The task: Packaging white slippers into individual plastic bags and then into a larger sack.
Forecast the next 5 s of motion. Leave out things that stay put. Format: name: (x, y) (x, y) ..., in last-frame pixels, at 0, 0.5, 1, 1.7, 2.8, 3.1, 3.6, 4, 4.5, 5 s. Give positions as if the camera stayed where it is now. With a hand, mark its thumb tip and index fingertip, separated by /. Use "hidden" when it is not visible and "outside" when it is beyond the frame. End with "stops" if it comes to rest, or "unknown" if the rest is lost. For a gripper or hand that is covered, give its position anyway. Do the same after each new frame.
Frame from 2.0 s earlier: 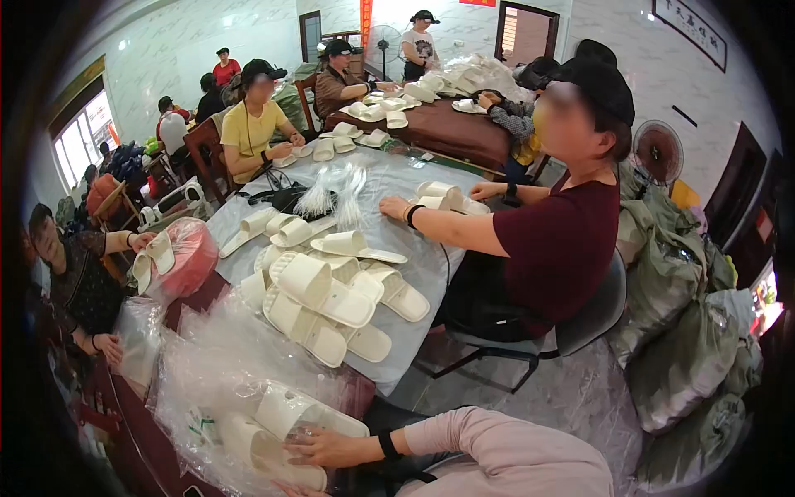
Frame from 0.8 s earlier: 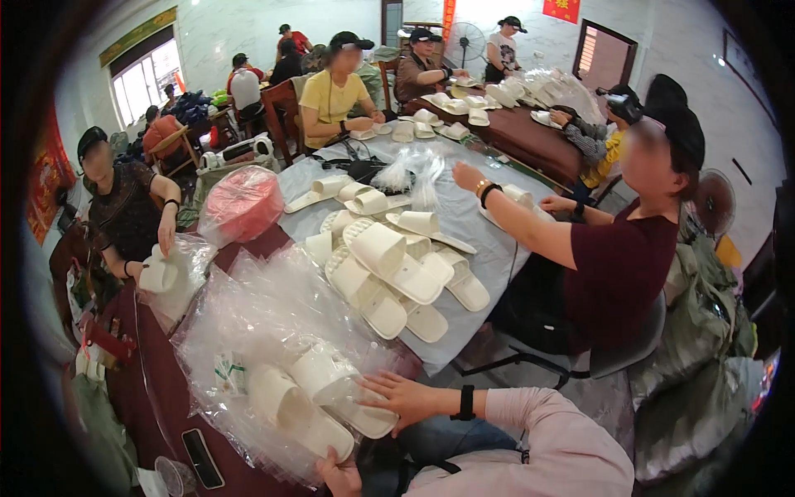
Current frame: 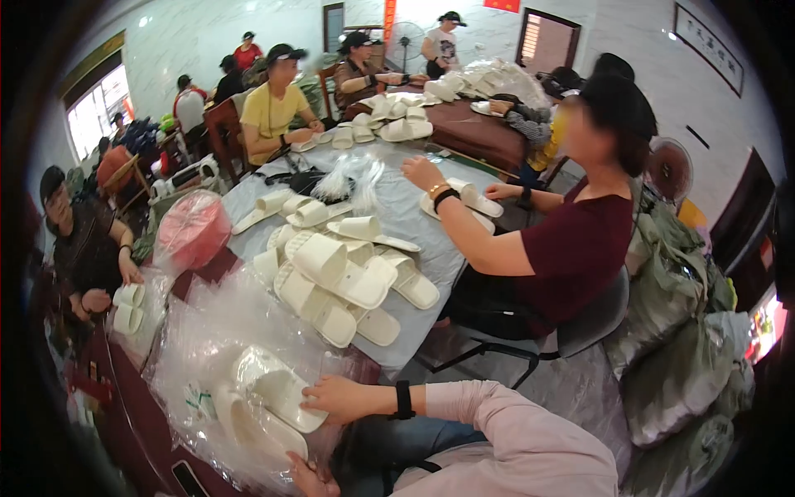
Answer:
pair of white slippers: (267, 404) (263, 398) (277, 399) (274, 378) (304, 372) (294, 401) (285, 422) (284, 414) (300, 444) (293, 444)
clear plastic bag: (263, 398) (258, 396) (271, 399) (274, 390) (301, 370) (292, 395) (287, 421) (288, 420) (306, 449) (298, 448)
left hand: (311, 458)/(312, 452) (317, 452)/(315, 455) (321, 433)/(332, 437) (240, 415)/(212, 411) (311, 437)/(262, 408) (337, 437)/(275, 416) (297, 451)/(259, 434) (284, 466)/(250, 447) (324, 480)/(326, 462) outside
right hand: (332, 421)/(301, 405) (322, 395)/(317, 389) (325, 418)/(327, 431) (303, 389)/(287, 378) (318, 349)/(301, 348) (298, 384)/(283, 375) (303, 415)/(284, 397) (338, 449)/(316, 401) (362, 471)/(307, 440) (359, 429)/(335, 423)

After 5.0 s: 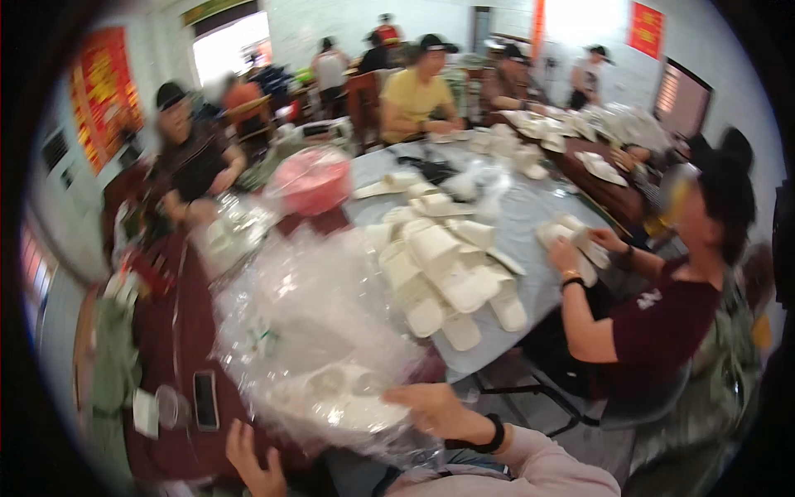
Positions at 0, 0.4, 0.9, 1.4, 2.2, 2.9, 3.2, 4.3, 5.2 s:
pair of white slippers: (338, 400) (351, 349) (263, 460) outside outside hidden hidden hidden hidden
clear plastic bag: (340, 405) (354, 346) (263, 458) outside outside hidden hidden hidden hidden
green woven sack: outside outside outside outside outside outside outside (245, 471) (236, 483)
left hand: (272, 448)/(250, 426) outside outside outside outside outside outside outside outside
right hand: (406, 411)/(389, 397) (405, 405)/(397, 388) (314, 478)/(295, 462) outside outside outside outside outside outside/(324, 496)

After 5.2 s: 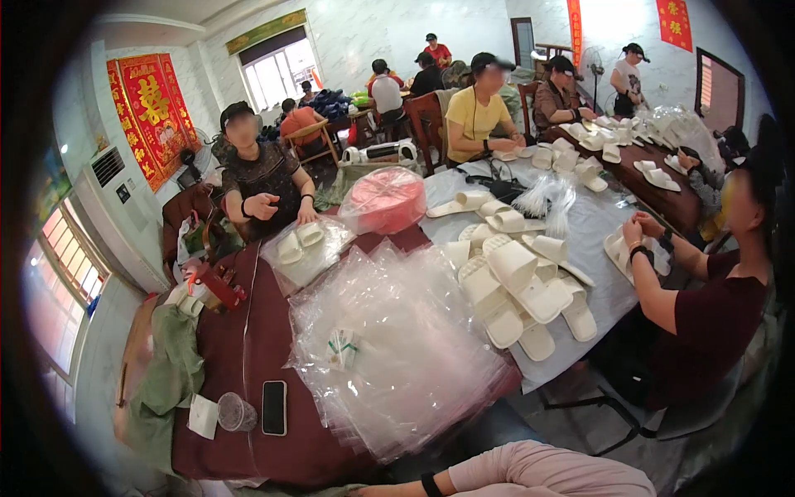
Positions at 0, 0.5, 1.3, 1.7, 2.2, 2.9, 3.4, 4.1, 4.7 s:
pair of white slippers: (631, 251) (631, 251) (631, 251) (631, 251) (631, 251) (631, 251) (631, 251) (631, 251) (517, 287)
bunch of white slippers: (518, 283) (518, 283) (522, 287) (498, 264) (477, 223) (421, 229) (434, 226) (409, 231) (409, 231)
green woven sack: (304, 491) outside hidden hidden hidden hidden hidden hidden outside
left hand: outside (347, 496)/(349, 496) (424, 406)/(413, 381) (420, 409)/(407, 384) (423, 408)/(413, 384) (423, 409)/(413, 385) (433, 403)/(422, 379) (421, 406)/(411, 382) (414, 406)/(401, 381)
right hand: outside (369, 469)/(345, 460) (544, 301)/(565, 291) (510, 275)/(526, 268) (489, 228)/(504, 216) (428, 253)/(440, 226) (473, 246)/(489, 227) (435, 259)/(440, 242) (509, 297)/(511, 287)

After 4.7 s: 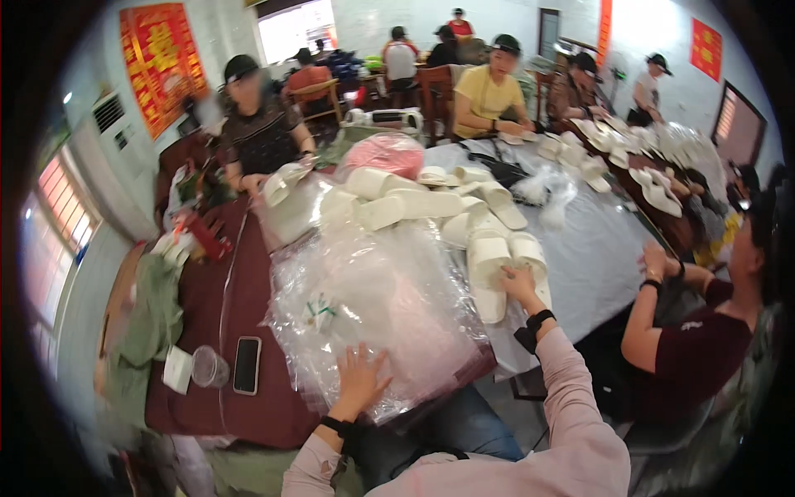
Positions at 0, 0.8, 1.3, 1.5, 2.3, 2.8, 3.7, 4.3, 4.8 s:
pair of white slippers: (507, 271) (407, 352) (442, 336) (440, 335) (441, 339) (455, 351) (438, 426) (452, 385) (461, 373)
left hand: (388, 377)/(378, 349) (421, 381)/(428, 360) (347, 337)/(336, 317) (328, 319)/(313, 298) (327, 314)/(316, 297) (394, 399)/(393, 376) (394, 389)/(390, 370) (394, 378)/(393, 353) (426, 389)/(433, 365)
right hand: (498, 280)/(501, 270) (443, 359)/(427, 345) (418, 352)/(421, 346) (412, 355)/(418, 343) (406, 360)/(409, 348) (445, 380)/(439, 364) (471, 429)/(447, 422) (459, 402)/(456, 394) (449, 393)/(448, 385)

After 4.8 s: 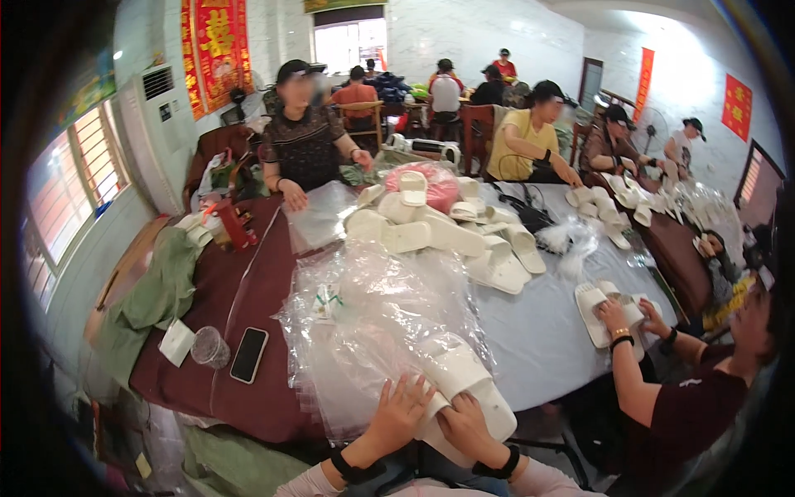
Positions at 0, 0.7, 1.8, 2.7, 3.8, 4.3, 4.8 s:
pair of white slippers: (462, 395) (438, 371) (423, 345) (417, 353) (424, 352) (427, 365) (416, 348)
clear plastic bag: (391, 342) (406, 344) (411, 343) (414, 344) (437, 339) (443, 352) (404, 349)
left hand: (421, 412)/(432, 390) (390, 416)/(386, 390) (389, 414)/(388, 390) (385, 416)/(381, 396) (376, 410)/(378, 396) (390, 429)/(391, 408) (225, 431)/(211, 416)
right hand: (442, 419)/(443, 411) (419, 384)/(425, 376) (406, 404)/(403, 381) (429, 423)/(426, 393) (414, 434)/(409, 392) (431, 413)/(415, 390) (447, 393)/(457, 370)

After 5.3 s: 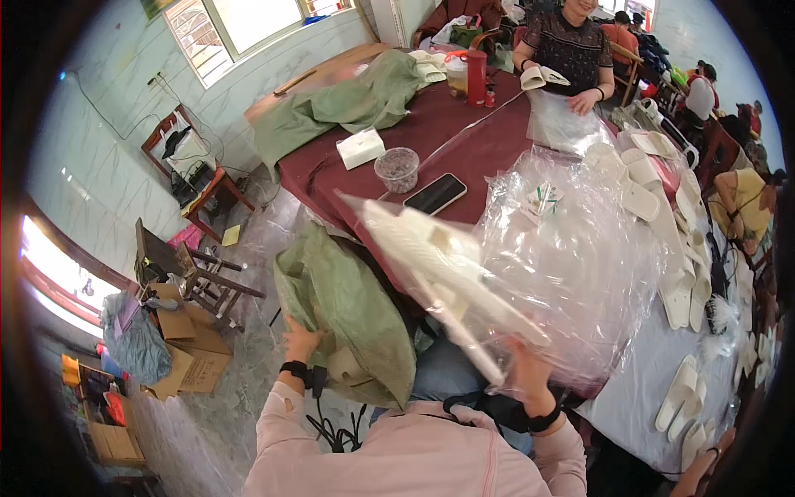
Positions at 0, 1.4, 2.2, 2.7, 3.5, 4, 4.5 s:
pair of white slippers: (450, 280) (341, 324) (338, 323) (336, 322) (332, 311) hidden hidden
clear plastic bag: (450, 276) (337, 331) (337, 328) (337, 326) (332, 313) hidden hidden
green woven sack: (345, 317) (342, 295) (372, 279) (352, 305) (350, 319) (437, 320) hidden
left hand: (320, 331)/(284, 317) (282, 306)/(284, 305) (343, 343)/(343, 314) (337, 349)/(341, 324) (387, 350)/(394, 327) (347, 262)/(343, 245) (342, 231)/(338, 204)
right hand: (503, 352)/(501, 332) (349, 351)/(339, 320) (362, 350)/(369, 314) (388, 354)/(388, 353) (438, 362)/(438, 359) (434, 339)/(435, 333) (436, 334)/(433, 319)

